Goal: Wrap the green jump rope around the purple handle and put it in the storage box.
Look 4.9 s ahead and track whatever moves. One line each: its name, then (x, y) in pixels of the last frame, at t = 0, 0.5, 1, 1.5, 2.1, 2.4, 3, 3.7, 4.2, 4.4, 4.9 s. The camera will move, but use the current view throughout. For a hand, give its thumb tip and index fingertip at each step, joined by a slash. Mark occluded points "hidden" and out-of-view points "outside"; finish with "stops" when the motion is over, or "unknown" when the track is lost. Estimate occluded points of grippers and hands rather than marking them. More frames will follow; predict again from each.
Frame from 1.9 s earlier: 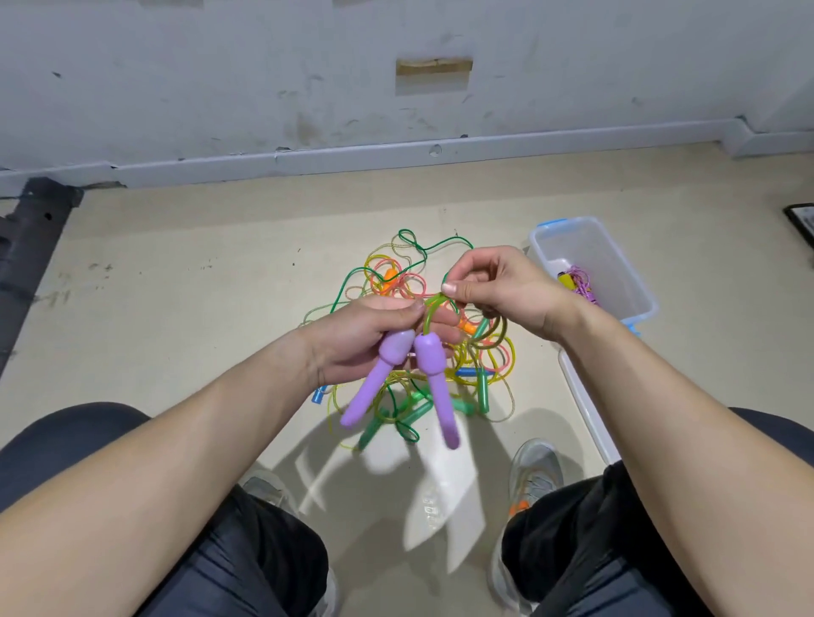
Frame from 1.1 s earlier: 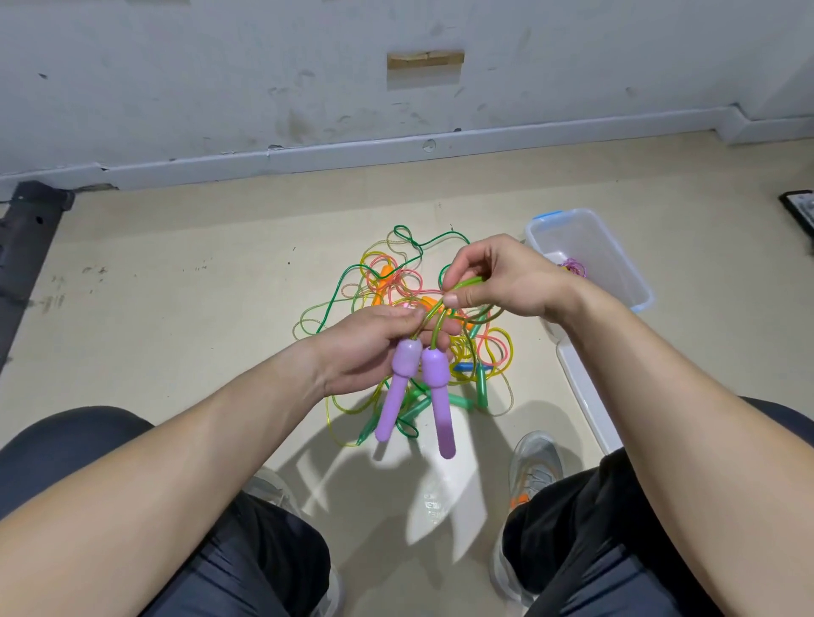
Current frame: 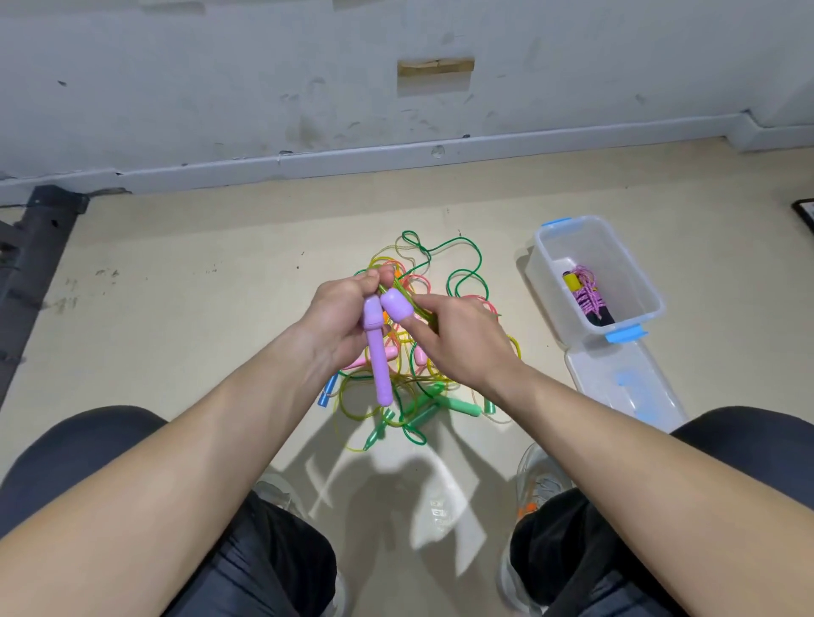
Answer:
green jump rope with purple handles: (384, 324) (388, 319) (391, 320) (382, 332) (386, 331) (387, 333) (381, 304) (386, 307) (396, 307) (391, 300) (372, 276)
left hand: (379, 280)/(396, 279) (376, 272)/(388, 277) (401, 304)/(400, 278) (396, 305)/(398, 289) (396, 301)/(395, 282) (394, 313)/(397, 298) (374, 278)/(373, 257) (407, 294)/(387, 278) (393, 292)/(367, 277) (388, 280)/(361, 268) (372, 249)/(354, 244)
right hand: (404, 312)/(418, 322) (402, 306)/(402, 297) (411, 312)/(419, 342) (449, 311)/(438, 322) (397, 320)/(423, 344) (410, 333)/(431, 343) (398, 320)/(386, 292) (394, 347)/(401, 332) (384, 338)/(386, 317) (382, 346)/(394, 328) (371, 360)/(357, 311)

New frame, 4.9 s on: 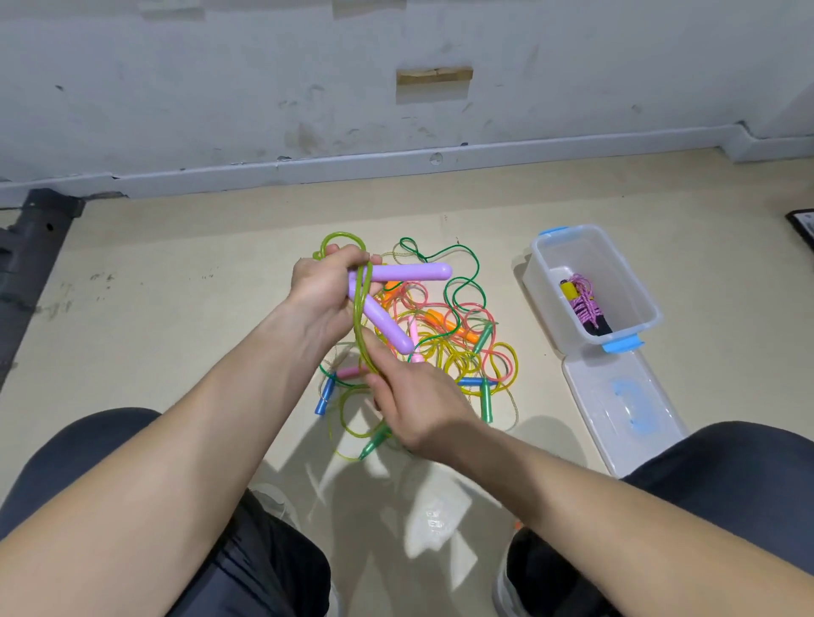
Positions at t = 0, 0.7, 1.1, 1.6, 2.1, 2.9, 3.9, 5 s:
green jump rope with purple handles: (370, 288) (397, 342) (393, 342) (404, 367) (408, 358) (407, 366) (411, 355) (414, 373)
left hand: (370, 260)/(352, 255) (411, 327)/(414, 296) (413, 332)/(410, 295) (423, 356)/(428, 321) (429, 346)/(423, 325) (422, 351)/(435, 337) (426, 330)/(427, 295) (428, 346)/(428, 326)
right hand: (368, 372)/(355, 323) (434, 350)/(450, 359) (433, 311)/(438, 322) (418, 318)/(424, 330) (431, 312)/(437, 316) (443, 323)/(432, 317) (442, 309)/(428, 307) (433, 334)/(435, 325)

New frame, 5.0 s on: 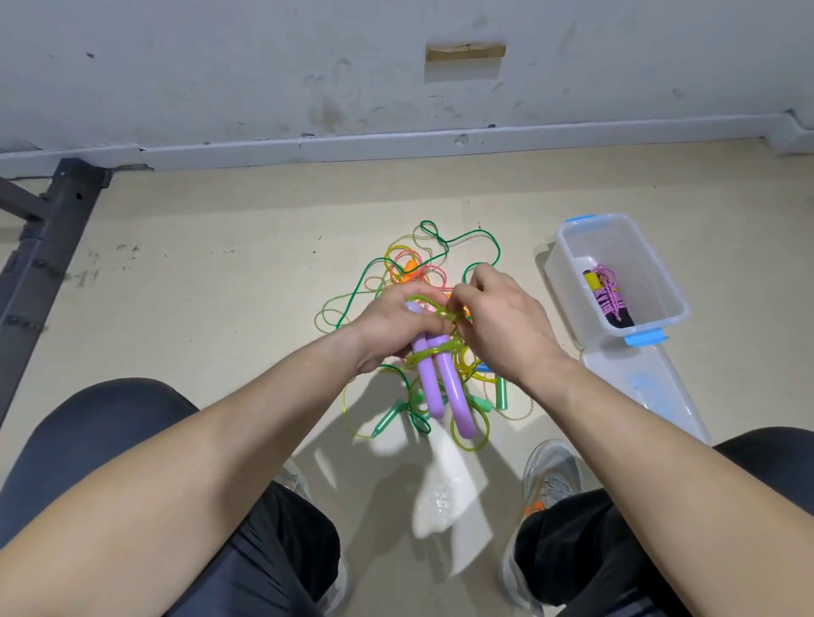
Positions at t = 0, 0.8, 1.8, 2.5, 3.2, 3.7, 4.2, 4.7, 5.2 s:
green jump rope with purple handles: (434, 352) (425, 349) (412, 346) (377, 329) (358, 319) (358, 321) (353, 326) (391, 303) (397, 302)
left hand: (449, 326)/(450, 306) (420, 307)/(427, 302) (412, 302)/(425, 301) (370, 284)/(384, 282) (341, 276)/(356, 275) (338, 277)/(352, 273) (334, 279)/(349, 276) (377, 249)/(387, 239) (384, 244)/(394, 235)
right hand: (455, 314)/(458, 305) (464, 317)/(453, 307) (452, 325)/(449, 294) (445, 346)/(471, 348) (471, 314)/(471, 318) (481, 339)/(437, 311) (466, 385)/(501, 405) (451, 401)/(428, 409) (416, 384)/(464, 361)

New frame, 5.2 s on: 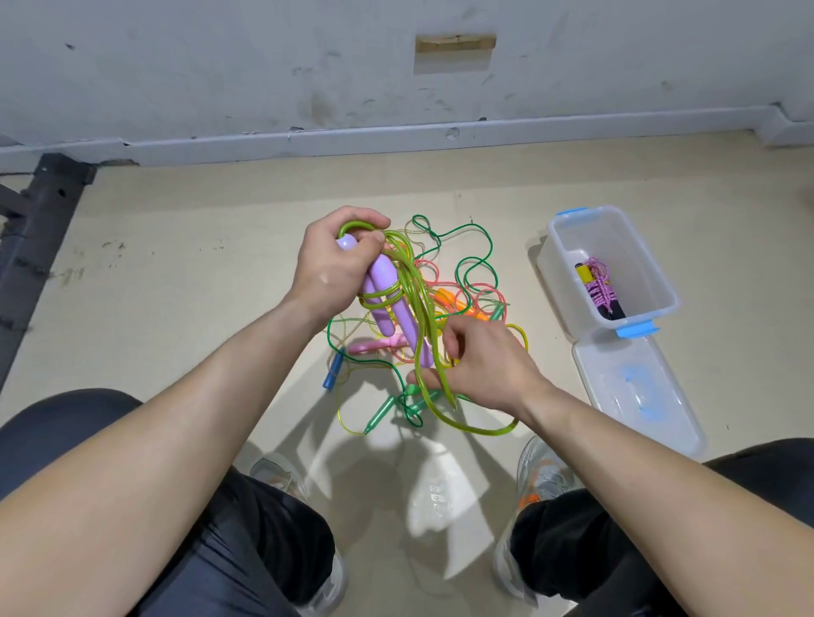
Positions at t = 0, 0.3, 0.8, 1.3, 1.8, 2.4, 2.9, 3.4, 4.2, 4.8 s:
green jump rope with purple handles: (388, 295) (392, 297) (384, 303) (346, 310) (351, 316) (400, 304) (395, 304) (351, 315) (401, 310) (409, 311)
left hand: (374, 237)/(383, 228) (377, 239)/(388, 229) (375, 251)/(388, 245) (327, 263)/(341, 258) (331, 269)/(344, 265) (393, 251)/(408, 244) (383, 248)/(400, 241) (343, 271)/(357, 268) (396, 255)/(405, 246) (393, 259)/(400, 248)
right hand: (408, 378)/(456, 354) (402, 374)/(429, 302) (439, 322)/(441, 340) (520, 293)/(511, 314) (549, 300)/(531, 315) (468, 356)/(500, 307) (441, 316)/(444, 321) (535, 259)/(520, 286) (420, 311)/(434, 328) (439, 290)/(438, 310)

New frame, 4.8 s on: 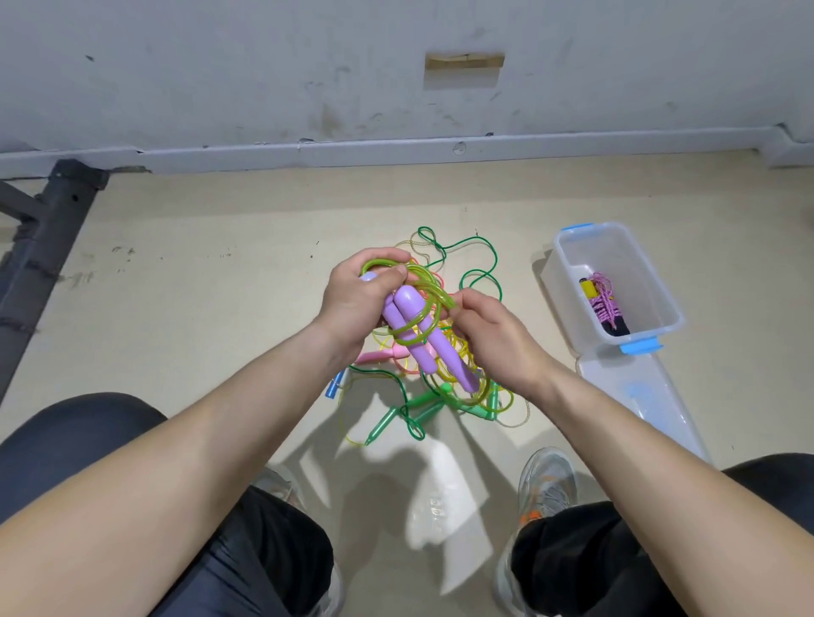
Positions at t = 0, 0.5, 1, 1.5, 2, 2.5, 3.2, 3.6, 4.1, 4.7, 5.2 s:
green jump rope with purple handles: (416, 324) (429, 320) (430, 327) (434, 329) (437, 342) (427, 366) (453, 379) (445, 358) (446, 365) (460, 409) (468, 408)
left hand: (400, 273)/(408, 262) (412, 259)/(421, 272) (437, 281)/(417, 271) (429, 283)/(418, 279) (434, 293)/(419, 293) (432, 322)/(419, 323) (460, 330)/(440, 336) (438, 308)/(418, 322) (433, 315)/(414, 333) (455, 360)/(437, 372) (470, 363)/(454, 365)
right hand: (446, 305)/(444, 324) (417, 340)/(455, 326) (429, 311)/(455, 329) (416, 355)/(428, 342) (431, 372)/(442, 364) (457, 301)/(490, 331) (481, 274)/(486, 310) (474, 317)/(473, 338) (439, 387)/(460, 364) (458, 332)/(499, 358) (490, 289)/(511, 314)

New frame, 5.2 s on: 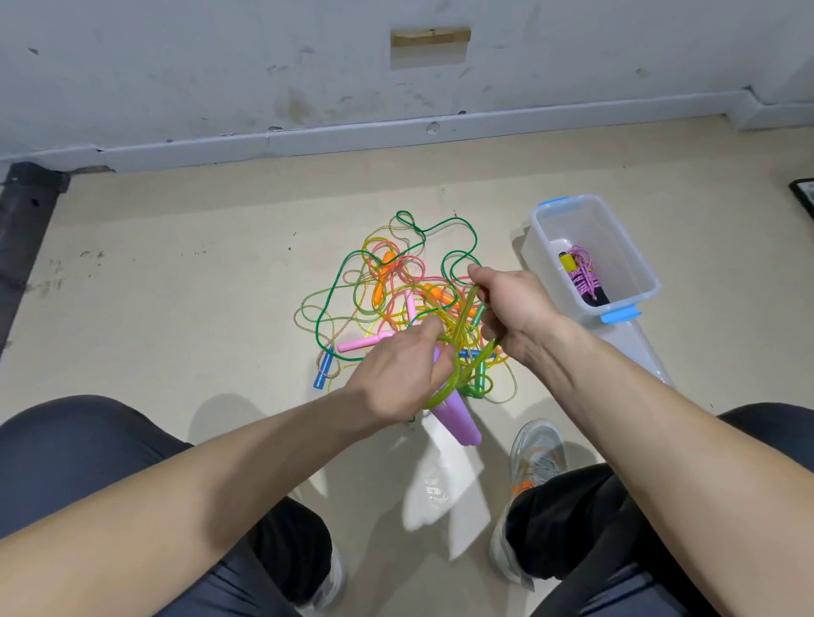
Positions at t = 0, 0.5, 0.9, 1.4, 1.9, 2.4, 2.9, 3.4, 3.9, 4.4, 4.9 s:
green jump rope with purple handles: (450, 385) (446, 373) (451, 369) (438, 337) (432, 320) (409, 283) (407, 276) (411, 284) (407, 276) (421, 352) (422, 355)
left hand: (449, 340)/(434, 344) (468, 380)/(433, 339) (457, 362)/(437, 329) (440, 324)/(419, 299) (425, 299)/(426, 274) (407, 260)/(393, 248) (403, 261)/(396, 246) (417, 257)/(408, 264) (409, 253)/(413, 264) (427, 352)/(417, 322) (433, 355)/(412, 328)
right hand: (465, 266)/(487, 289) (454, 258)/(479, 286) (460, 247)/(481, 287) (477, 253)/(478, 288) (481, 249)/(488, 261) (444, 278)/(444, 294) (442, 284)/(437, 316) (419, 310)/(417, 332) (425, 318)/(442, 342) (446, 353)/(487, 352) (450, 335)/(474, 345)

